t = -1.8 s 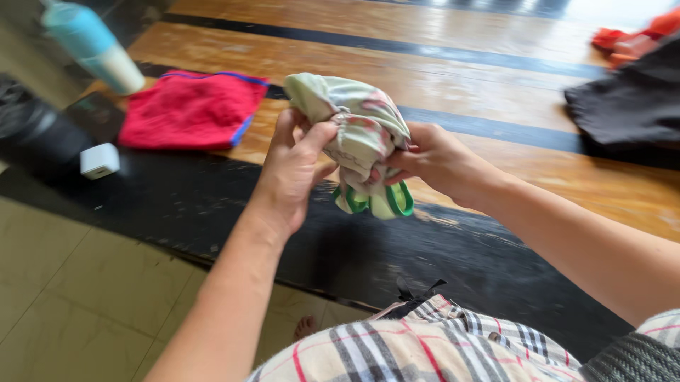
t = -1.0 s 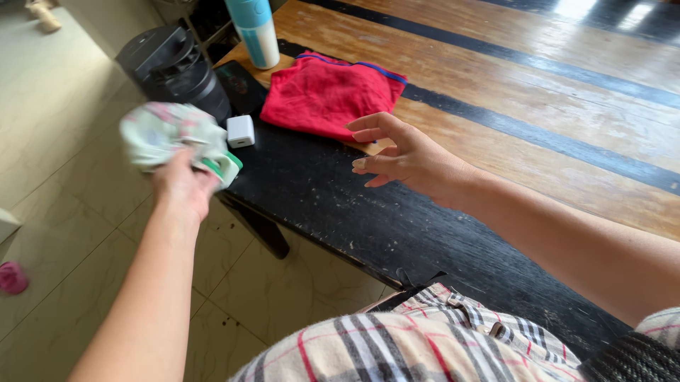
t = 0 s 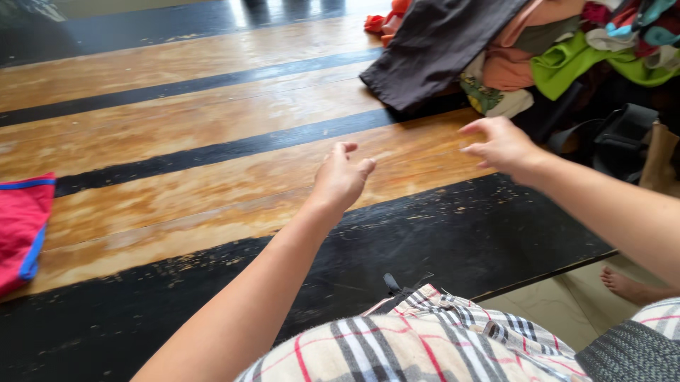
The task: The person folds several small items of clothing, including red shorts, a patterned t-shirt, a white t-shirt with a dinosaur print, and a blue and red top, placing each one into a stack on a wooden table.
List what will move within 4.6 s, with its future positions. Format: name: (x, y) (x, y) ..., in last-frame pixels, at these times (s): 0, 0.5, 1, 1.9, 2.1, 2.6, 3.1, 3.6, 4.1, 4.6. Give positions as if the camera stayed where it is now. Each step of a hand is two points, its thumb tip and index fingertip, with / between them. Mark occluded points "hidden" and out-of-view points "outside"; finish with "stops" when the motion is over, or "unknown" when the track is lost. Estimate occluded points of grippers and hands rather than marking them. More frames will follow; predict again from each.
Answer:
white dinosaur t-shirt: (492, 95) (492, 95) (501, 115) (380, 174) (371, 163) (417, 137) (377, 44) (331, 151) (332, 177) (348, 220)
left hand: (371, 161)/(350, 143) (396, 175)/(379, 163) (393, 172)/(379, 166) (343, 199)/(318, 181) (290, 172)/(293, 164) (323, 137)/(330, 140) (223, 21)/(210, 36) (241, 220)/(221, 199) (230, 242)/(215, 229) (361, 204)/(345, 171)
right hand: (464, 151)/(460, 136) (490, 114)/(487, 114) (498, 124)/(504, 114) (418, 149)/(423, 140) (454, 65)/(456, 65) outside (484, 15)/(468, 23) (457, 153)/(451, 154) (474, 182)/(458, 167) (382, 213)/(363, 186)

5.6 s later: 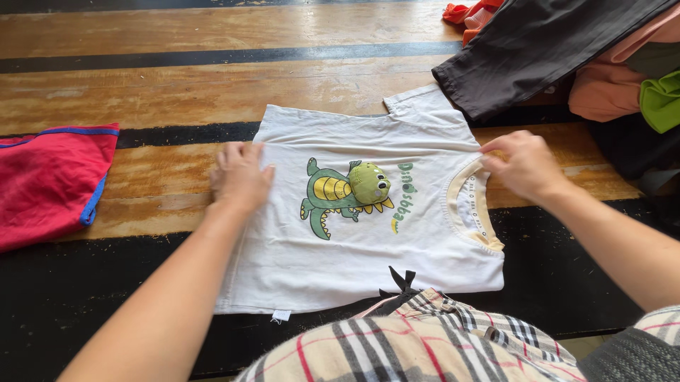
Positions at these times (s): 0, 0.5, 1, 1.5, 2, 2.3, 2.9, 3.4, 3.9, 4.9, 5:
white dinosaur t-shirt: (367, 210) (363, 210) (367, 52) (355, 173) (355, 181) (357, 183) (358, 183) (355, 184) (352, 185) (363, 200) (362, 200)
left hand: (276, 168)/(261, 148) (264, 144)/(261, 151) (173, 13)/(178, 12) (245, 217)/(238, 223) (240, 240)/(236, 240) (241, 239)/(228, 226) (332, 206)/(327, 178) (294, 192)/(274, 164) (246, 147)/(221, 133) (246, 189)/(252, 164) (255, 197)/(267, 167)
right hand: (478, 163)/(481, 153) (487, 146)/(483, 150) outside (491, 195)/(488, 191) (492, 206)/(489, 188) (495, 207)/(491, 189) (418, 197)/(416, 170) (425, 183)/(431, 151) (444, 116)/(449, 107) (462, 149)/(460, 142) (452, 154)/(452, 145)

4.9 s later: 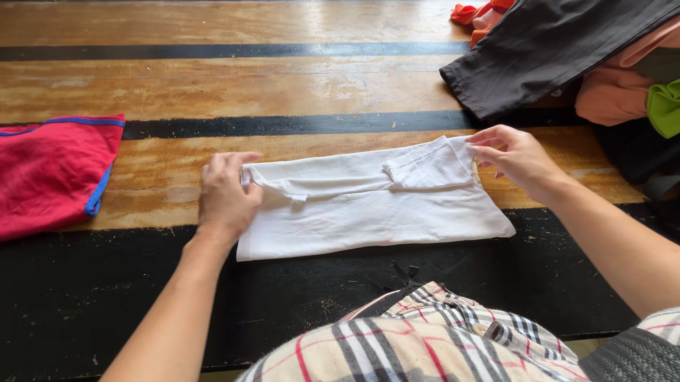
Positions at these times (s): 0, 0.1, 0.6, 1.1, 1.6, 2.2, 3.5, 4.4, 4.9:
white dinosaur t-shirt: (370, 199) (369, 200) (366, 199) (371, 198) (370, 199) (365, 200) (421, 200) (426, 202) (416, 197)
left hand: (252, 185)/(259, 160) (261, 194)/(274, 164) (244, 198)/(259, 199) (325, 185)/(330, 163) (275, 187)/(254, 160) (319, 197)/(300, 169) (400, 198)/(378, 176) (372, 212)/(346, 193) (359, 238)/(344, 183)
right hand: (472, 151)/(470, 144) (461, 156)/(461, 146) (482, 196)/(477, 196) (428, 186)/(426, 158) (431, 187)/(443, 151) (400, 204)/(404, 165) (445, 179)/(436, 154) (467, 210)/(452, 186) (448, 213)/(444, 184)

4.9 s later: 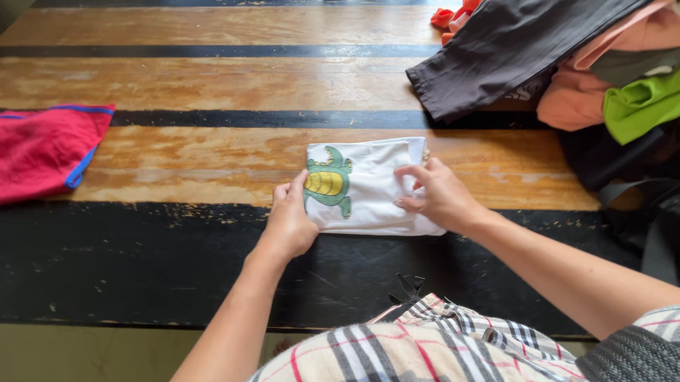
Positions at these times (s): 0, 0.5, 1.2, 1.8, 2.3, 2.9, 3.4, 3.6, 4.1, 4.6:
white dinosaur t-shirt: (367, 186) (371, 177) (354, 190) (335, 192) (214, 201) (155, 135) (155, 145) (144, 139) stops
lime green garment: (641, 107) (641, 107) (641, 107) (641, 107) (641, 107) (641, 107) (641, 107) (641, 107) (641, 107) (676, 100)
left hand: (312, 224)/(302, 170) (329, 172)/(325, 164) (314, 244)/(318, 224) (291, 202)/(295, 200) (144, 207)/(163, 191) (88, 145)/(92, 132) (101, 173)/(79, 157) (156, 174)/(144, 156) (299, 175)/(301, 162) (390, 171)/(391, 156)
right hand: (397, 202)/(397, 175) (393, 161)/(389, 162) (389, 178)/(380, 179) (353, 192)/(348, 173) (239, 197)/(230, 169) (181, 142)/(184, 117) (203, 163)/(215, 150) (248, 164)/(248, 158) (412, 163)/(408, 158) (626, 97)/(593, 112)

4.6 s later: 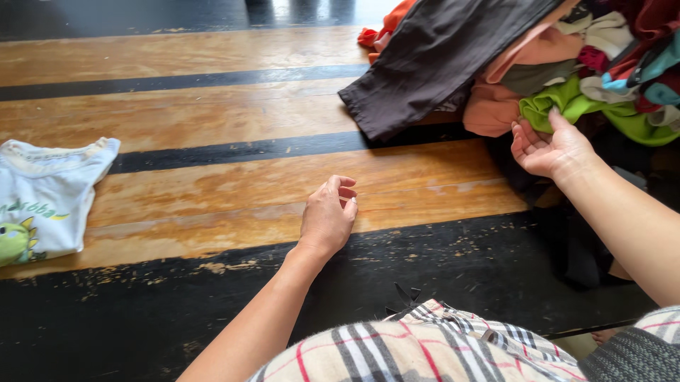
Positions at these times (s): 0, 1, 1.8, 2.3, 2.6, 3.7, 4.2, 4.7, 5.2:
lime green garment: (590, 108) (588, 88) (542, 101) (522, 152) stops
red and blue sleeveless top: (648, 55) (648, 55) (648, 55) (637, 51) (517, 118) (314, 205) (317, 118) (312, 184) (318, 188)
left hand: (351, 200)/(350, 184) (488, 124)/(485, 123) (425, 138)/(423, 135) (455, 135)/(453, 145) (335, 153)/(344, 147) (307, 226)/(307, 190) (158, 106)/(147, 100) (269, 218)/(262, 191) (319, 228)/(317, 201)
right hand: (550, 109)/(525, 123) (484, 152)/(464, 157) (581, 100)/(566, 110) (518, 122)/(505, 111) (408, 180)/(393, 168) (391, 179)/(393, 172) (488, 89)/(496, 90) (419, 208)/(421, 186) (409, 195)/(412, 181)

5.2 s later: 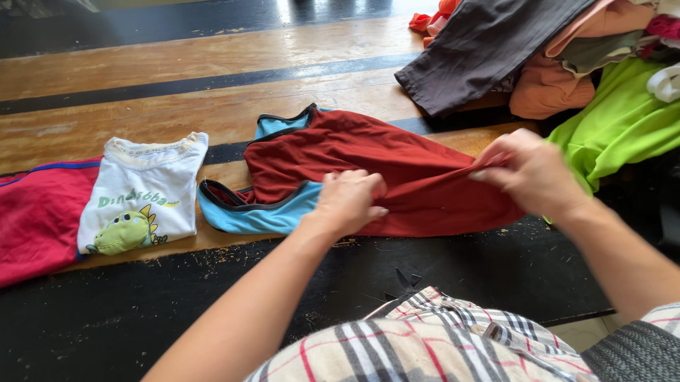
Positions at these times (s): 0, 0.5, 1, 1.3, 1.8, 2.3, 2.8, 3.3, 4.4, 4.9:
red and blue sleeveless top: (382, 175) (427, 171) (379, 56) (360, 143) (357, 190) (358, 184) (353, 185) (369, 205) (365, 204) (351, 189)
left hand: (381, 216)/(377, 189) (294, 216)/(291, 197) (130, 4)/outside (175, 195)/(186, 186) (372, 242)/(362, 209) (259, 213)/(231, 186) (351, 227)/(335, 192) (287, 219)/(273, 218) (209, 146)/(193, 135) (377, 245)/(360, 207)
right hand: (477, 181)/(481, 167) (623, 111)/(626, 116) (615, 73)/(612, 76) (553, 176)/(552, 172) (387, 246)/(382, 212) (469, 195)/(487, 162) (420, 219)/(416, 185) (462, 196)/(462, 192) (529, 79)/(529, 74) (406, 248)/(397, 210)

